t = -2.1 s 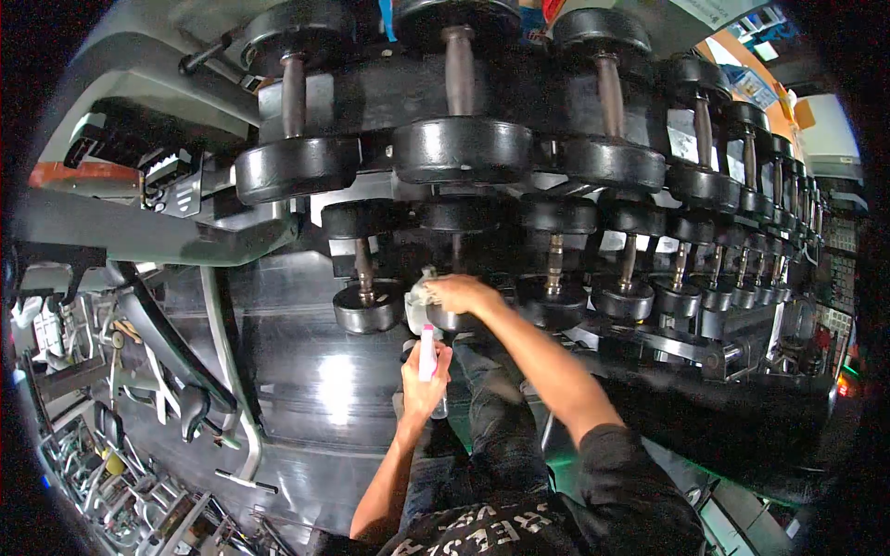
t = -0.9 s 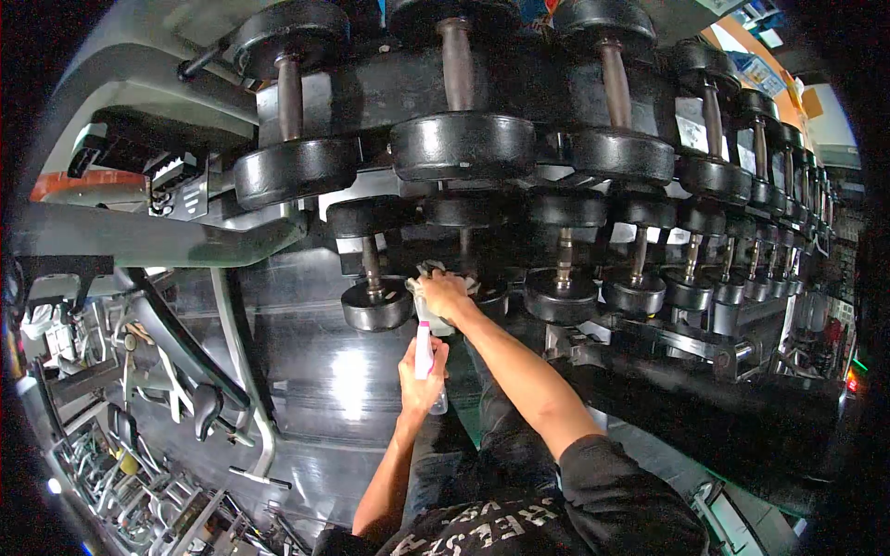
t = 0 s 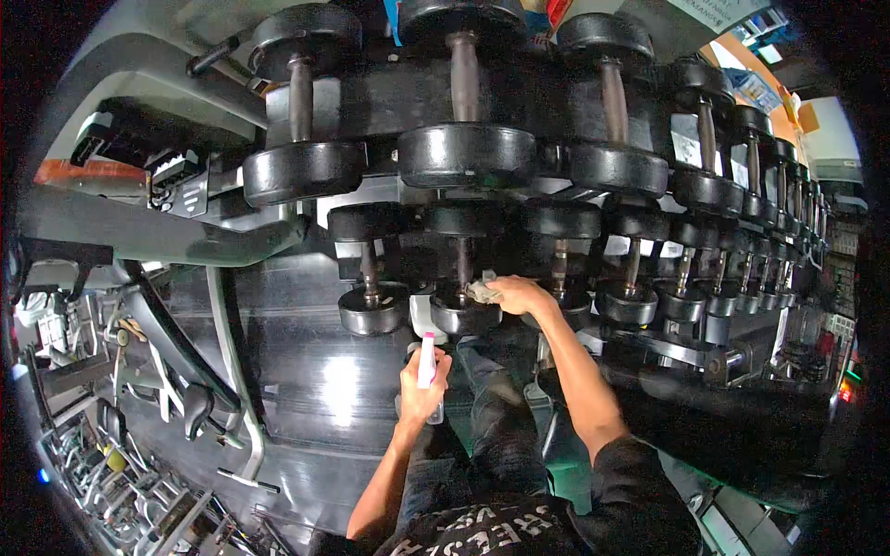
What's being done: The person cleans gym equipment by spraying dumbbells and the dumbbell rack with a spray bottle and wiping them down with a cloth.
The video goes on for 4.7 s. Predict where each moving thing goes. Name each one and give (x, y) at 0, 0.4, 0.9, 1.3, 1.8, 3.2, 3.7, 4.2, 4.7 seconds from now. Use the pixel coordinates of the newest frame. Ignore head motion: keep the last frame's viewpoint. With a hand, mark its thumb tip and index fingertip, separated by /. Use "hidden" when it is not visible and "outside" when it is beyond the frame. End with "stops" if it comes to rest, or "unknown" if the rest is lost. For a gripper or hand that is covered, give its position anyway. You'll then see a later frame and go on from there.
spray bottle with pink nozzle: (428, 368) (438, 372) (448, 395) (448, 408) (462, 406) (441, 420) (432, 426) stops
beige cleaning cloth: (483, 289) (423, 294) (516, 308) (537, 382) (534, 366) (493, 311) (498, 302) (501, 289) (423, 295)
left hand: (447, 354)/(442, 354) (455, 357)/(450, 357) (466, 393)/(451, 376) (466, 407)/(458, 393) (481, 396)/(469, 390) (459, 411)/(452, 409) (449, 418)/(441, 415) stops
right hand: (496, 296)/(489, 284) (433, 304)/(426, 285) (522, 310)/(520, 294) (563, 381)/(546, 364) (552, 360)/(543, 348) (499, 332)/(491, 317) (490, 317)/(504, 301) (496, 299)/(505, 287) (424, 327)/(423, 312)

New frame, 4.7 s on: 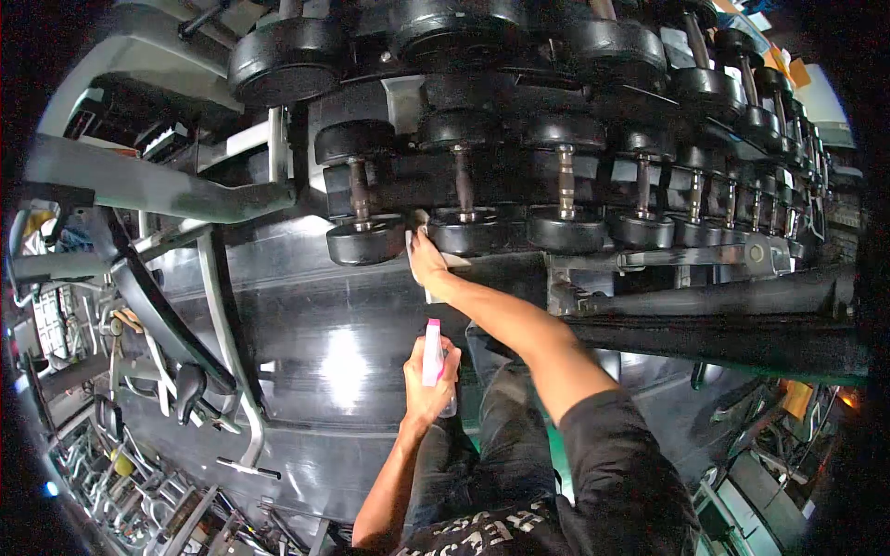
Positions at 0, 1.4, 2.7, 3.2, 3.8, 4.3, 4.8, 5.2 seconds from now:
spray bottle with pink nozzle: (434, 361) (424, 370) (429, 395) (429, 409) (385, 519) outside outside (388, 423)
beige cleaning cloth: (420, 225) (487, 272) (468, 277) (438, 261) (551, 393) (588, 487) (538, 512) (493, 407)
left hand: (454, 345)/(446, 346) (448, 359)/(440, 357) (450, 386)/(445, 377) (450, 400)/(444, 392) (410, 511)/(400, 507) outside (433, 551)/(417, 545) (407, 418)/(398, 412)
right hand: (422, 260)/(421, 245) (507, 260)/(496, 254) (482, 263)/(468, 255) (460, 244)/(450, 240) (595, 400)/(564, 361) (614, 501)/(600, 464) (570, 515)/(545, 488) (516, 410)/(492, 394)

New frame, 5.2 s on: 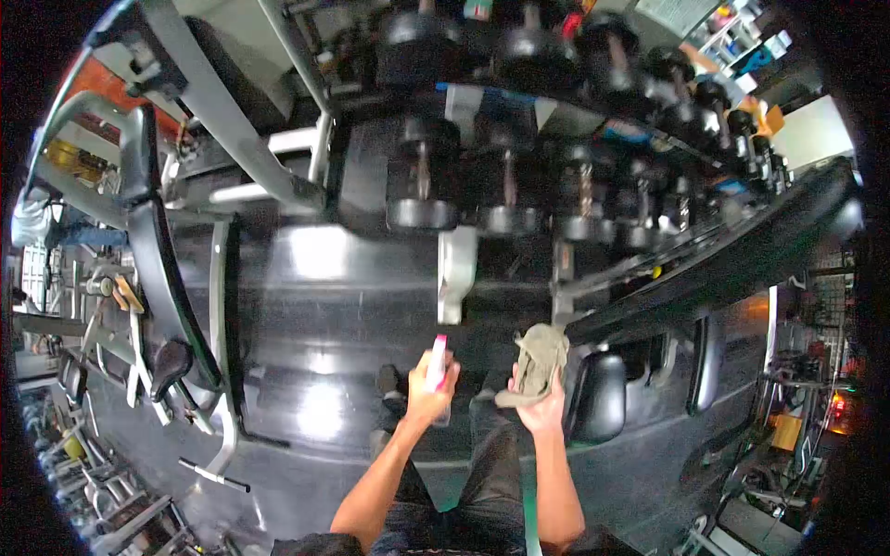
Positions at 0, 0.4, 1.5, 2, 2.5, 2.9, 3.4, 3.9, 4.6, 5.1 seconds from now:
spray bottle with pink nozzle: (437, 370) (452, 323) (452, 346) (449, 344) (445, 337) (441, 339) (438, 337) (430, 341) (414, 353) (375, 445)
beige cleaning cloth: (537, 363) (523, 314) (451, 295) (455, 238) (482, 305) (477, 251) (472, 296) (446, 242) (455, 332) (504, 401)
left hand: (459, 363)/(450, 357) (464, 314)/(457, 318) (463, 342)/(460, 340) (460, 343)/(457, 340) (457, 333)/(455, 331) (453, 335)/(451, 333) (450, 335)/(450, 330) (443, 339)/(440, 334) (429, 349)/(426, 346) (401, 434)/(397, 435)
right hand: (560, 363)/(535, 351) (541, 315)/(520, 308) (461, 304)/(456, 290) (462, 254)/(452, 237) (489, 297)/(490, 292) (470, 267)/(478, 255) (467, 300)/(478, 290) (446, 250)/(430, 240) (459, 333)/(463, 322) (539, 393)/(517, 372)

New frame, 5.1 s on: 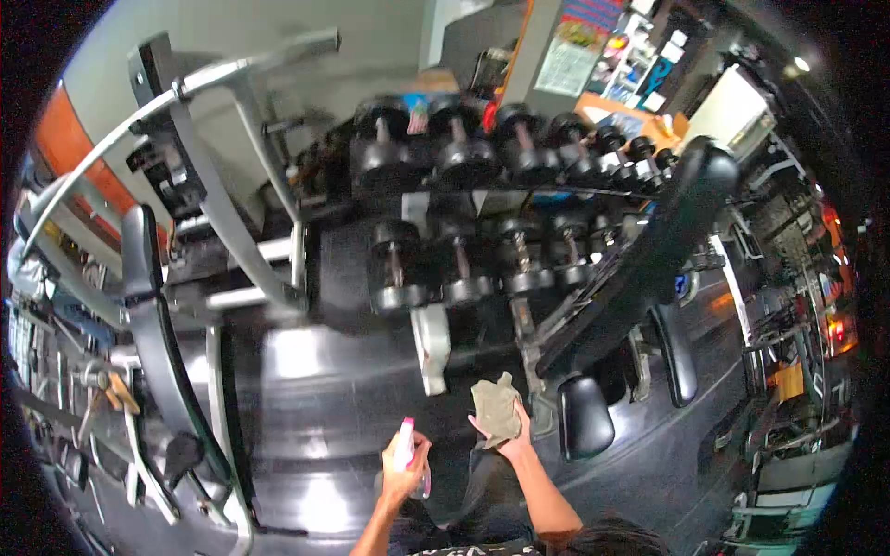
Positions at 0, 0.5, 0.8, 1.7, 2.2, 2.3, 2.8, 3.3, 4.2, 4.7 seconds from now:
spray bottle with pink nozzle: (409, 450) (408, 513) (492, 501) (580, 331) (557, 223) (555, 210) (531, 126) (518, 108) (500, 94) (499, 91)
beige cleaning cloth: (495, 409) (568, 450) (608, 452) (634, 331) (608, 243) (599, 227) (575, 126) (569, 112) (522, 96) (540, 117)
left hand: (426, 437)/(424, 439) (431, 497)/(430, 496) (513, 482)/(511, 479) (597, 322)/(594, 308) (573, 232)/(561, 199) (572, 218)/(559, 187) (546, 129)/(538, 115) (532, 106)/(526, 106) (514, 96)/(512, 93) (510, 92)/(510, 89)
right hand: (518, 394)/(499, 386) (604, 436)/(582, 416) (634, 433)/(615, 419) (661, 315)/(633, 305) (634, 232)/(608, 225) (624, 214)/(598, 209) (597, 123)/(577, 119) (588, 108)/(574, 105) (526, 105)/(522, 93) (541, 108)/(539, 113)

